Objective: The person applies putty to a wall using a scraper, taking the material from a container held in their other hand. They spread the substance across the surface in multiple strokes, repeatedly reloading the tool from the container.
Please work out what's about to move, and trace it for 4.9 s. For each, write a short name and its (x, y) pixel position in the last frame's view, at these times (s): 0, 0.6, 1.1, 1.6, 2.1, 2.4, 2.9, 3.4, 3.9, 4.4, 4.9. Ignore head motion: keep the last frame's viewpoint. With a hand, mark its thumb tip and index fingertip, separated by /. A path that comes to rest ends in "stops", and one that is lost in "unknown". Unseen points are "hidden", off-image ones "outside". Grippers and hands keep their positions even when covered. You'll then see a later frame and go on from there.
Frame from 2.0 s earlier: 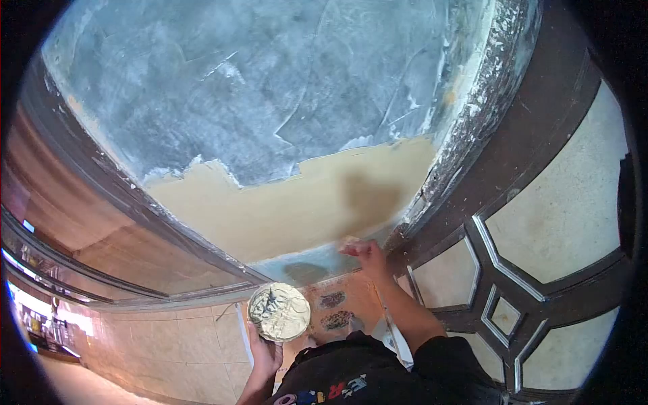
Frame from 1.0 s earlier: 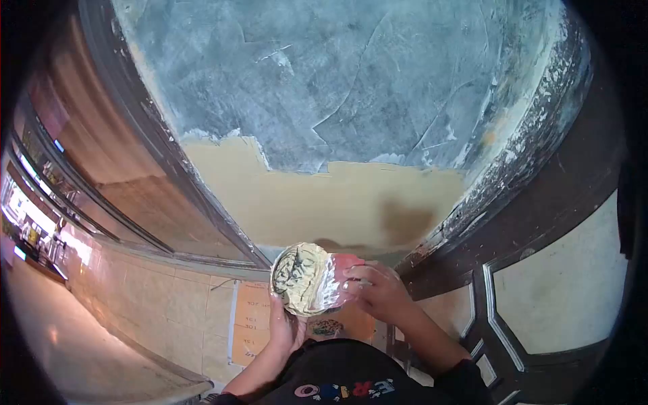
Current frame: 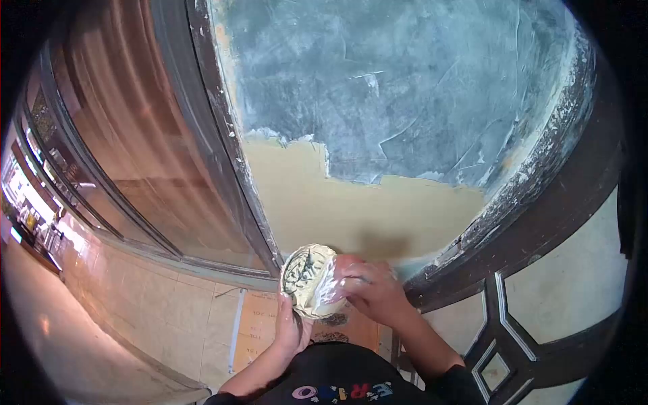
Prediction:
round container of putty: (310, 281) (285, 276) (274, 277) (288, 292) (273, 301) (274, 303) (277, 299) (290, 293) (311, 294) (325, 295) (340, 297)
red putty scraper: (336, 279) (310, 272) (296, 278) (345, 254) (362, 299) (358, 272) (365, 273) (397, 274) (389, 262) (375, 258) (402, 270)
left hand: (284, 291)/(292, 273) (254, 287)/(271, 268) (252, 300)/(251, 269) (253, 296)/(276, 284) (243, 305)/(260, 294) (243, 308)/(260, 297) (246, 301)/(262, 292) (261, 294)/(276, 285) (282, 294)/(297, 287) unknown
right hand: (348, 294)/(344, 286) (320, 291)/(315, 283) (305, 289)/(302, 283) (356, 254)/(360, 246) (367, 301)/(371, 301) (360, 274)/(368, 274) (372, 275)/(377, 278) (405, 277)/(404, 276) (393, 264)/(397, 266) (378, 265)/(382, 267) (408, 270)/(406, 269)

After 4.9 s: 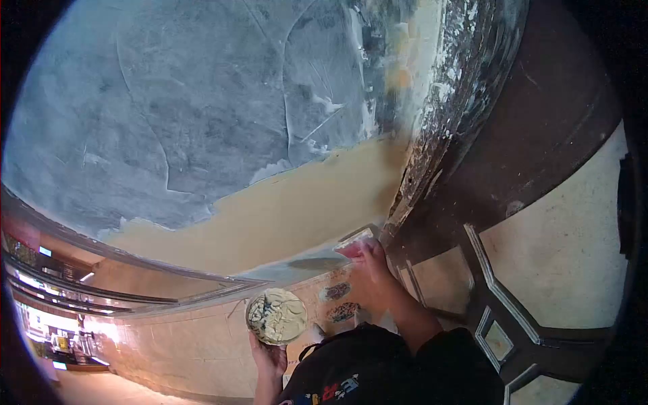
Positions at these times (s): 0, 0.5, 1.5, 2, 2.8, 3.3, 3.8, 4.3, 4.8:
round container of putty: (276, 316) (284, 315) (270, 326) (242, 334) (214, 328) (200, 329) (205, 331) stops
red putty scraper: (355, 244) (363, 243) (327, 249) (296, 257) (210, 275) (161, 261) (164, 269) (223, 290) (167, 277)
left hand: (248, 328)/(263, 313) (256, 327)/(270, 313) (243, 339)/(256, 324) (217, 345)/(230, 332) (192, 333)/(205, 322) (183, 336)/(195, 321) (185, 335)/(197, 322) stops
right hand: (361, 242)/(361, 239) (371, 242)/(370, 241) (331, 245)/(335, 246) (299, 255)/(306, 251) (225, 289)/(216, 283) (179, 273)/(164, 263) (170, 268)/(168, 263) (228, 293)/(228, 289) (177, 277)/(170, 274)

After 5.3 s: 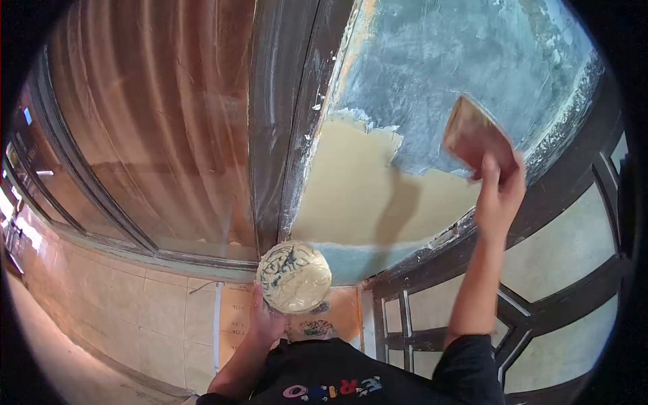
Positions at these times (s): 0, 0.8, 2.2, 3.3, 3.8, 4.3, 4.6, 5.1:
round container of putty: (294, 277) (295, 265) (318, 271) (328, 271) (329, 272) (335, 273) (339, 272) (344, 271)
red putty scraper: (476, 139) (335, 241) (423, 219) (397, 198) (398, 190) (405, 193) (409, 194) (425, 196)
left hand: (257, 281)/(278, 267) (274, 295)/(262, 259) (289, 275)/(301, 262) (301, 278)/(309, 266) (302, 278)/(310, 268) (308, 277)/(317, 268) (312, 276)/(320, 267) (320, 276)/(324, 265)
right hand: (488, 156)/(492, 143) (352, 262)/(346, 247) (433, 224)/(445, 209) (399, 203)/(409, 199) (403, 195)/(412, 190) (409, 196)/(417, 192) (412, 197)/(423, 194) (428, 198)/(435, 196)

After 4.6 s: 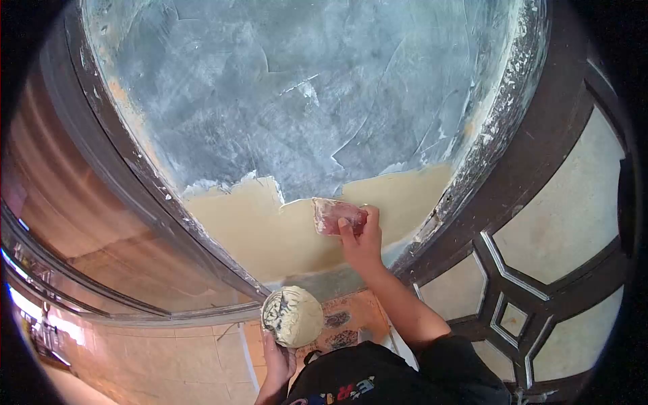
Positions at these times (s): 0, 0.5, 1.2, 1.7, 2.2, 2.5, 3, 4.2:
round container of putty: (293, 317) (298, 315) (295, 320) (298, 318) (313, 311) (313, 312) (306, 316) (309, 311)
red putty scraper: (338, 218) (364, 209) (303, 230) (322, 220) (359, 209) (405, 208) (307, 224) (357, 222)
left hand: (262, 330)/(275, 315) (269, 328)/(277, 313) (266, 332)/(277, 317) (268, 330)/(279, 316) (284, 321)/(294, 308) (284, 322)/(293, 310) (277, 326)/(289, 314) (282, 320)/(293, 309)
right hand: (343, 220)/(358, 211) (367, 212)/(380, 202) (312, 237)/(324, 221) (330, 226)/(342, 211) (366, 214)/(377, 200) (408, 210)/(413, 205) (316, 230)/(327, 217) (362, 228)/(372, 218)

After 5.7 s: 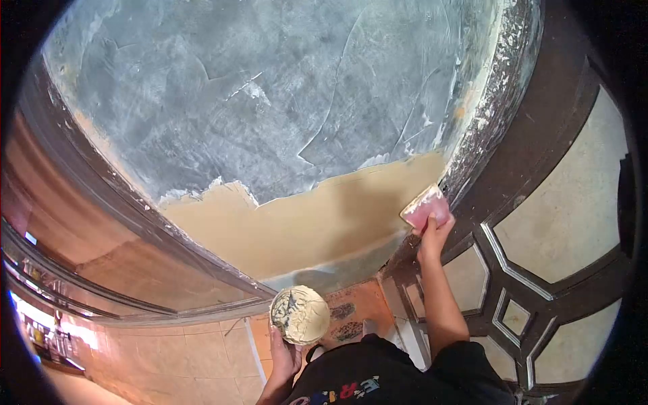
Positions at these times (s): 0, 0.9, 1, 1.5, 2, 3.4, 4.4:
round container of putty: (300, 315) (260, 337) (256, 339) (250, 347) (266, 341) (257, 348) (295, 329)
red putty scraper: (425, 209) (300, 239) (285, 220) (326, 283) (353, 196) (325, 282) (339, 314)
left hand: (271, 325)/(281, 313) (231, 345)/(245, 332) (228, 347)/(241, 334) (225, 355)/(234, 342) (240, 349)/(246, 336) (230, 361)/(242, 347) (266, 344)/(272, 324)
right hand: (431, 213)/(439, 210) (310, 248)/(307, 238) (296, 232)/(296, 224) (331, 287)/(330, 286) (365, 205)/(361, 197) (331, 283)/(334, 278) (331, 299)/(328, 313)

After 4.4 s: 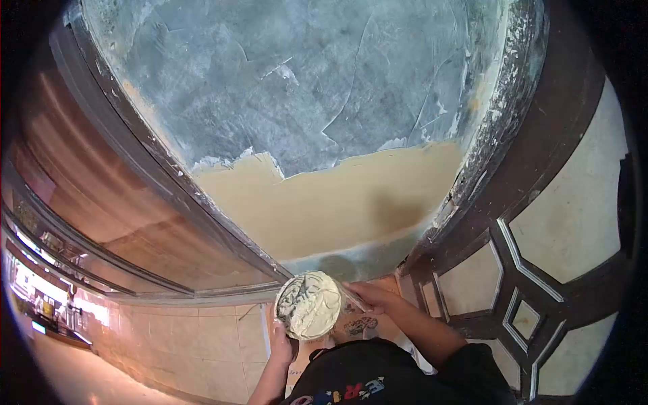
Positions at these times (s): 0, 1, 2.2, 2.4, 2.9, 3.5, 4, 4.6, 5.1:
round container of putty: (308, 305) (334, 306) (327, 300) (328, 299) (296, 295) (262, 285) (274, 300) (275, 308) (277, 313)
red putty scraper: (352, 297) (379, 273) (375, 266) (374, 265) (359, 261) (344, 260) (343, 265) (361, 248) (276, 289)
left hand: (277, 316)/(286, 299) (300, 319)/(316, 301) (288, 305)/(315, 281) (295, 302)/(327, 278) (244, 291)/(284, 260) (220, 276)/(254, 253) (223, 290)/(273, 265) (244, 285)/(280, 263) (253, 294)/(274, 268)
right hand: (346, 281)/(342, 295) (387, 264)/(379, 273) (382, 259)/(375, 262) (380, 257)/(371, 262) (371, 256)/(366, 256) (357, 260)/(353, 256) (352, 265)/(350, 262) (372, 237)/(370, 236) (301, 295)/(297, 283)

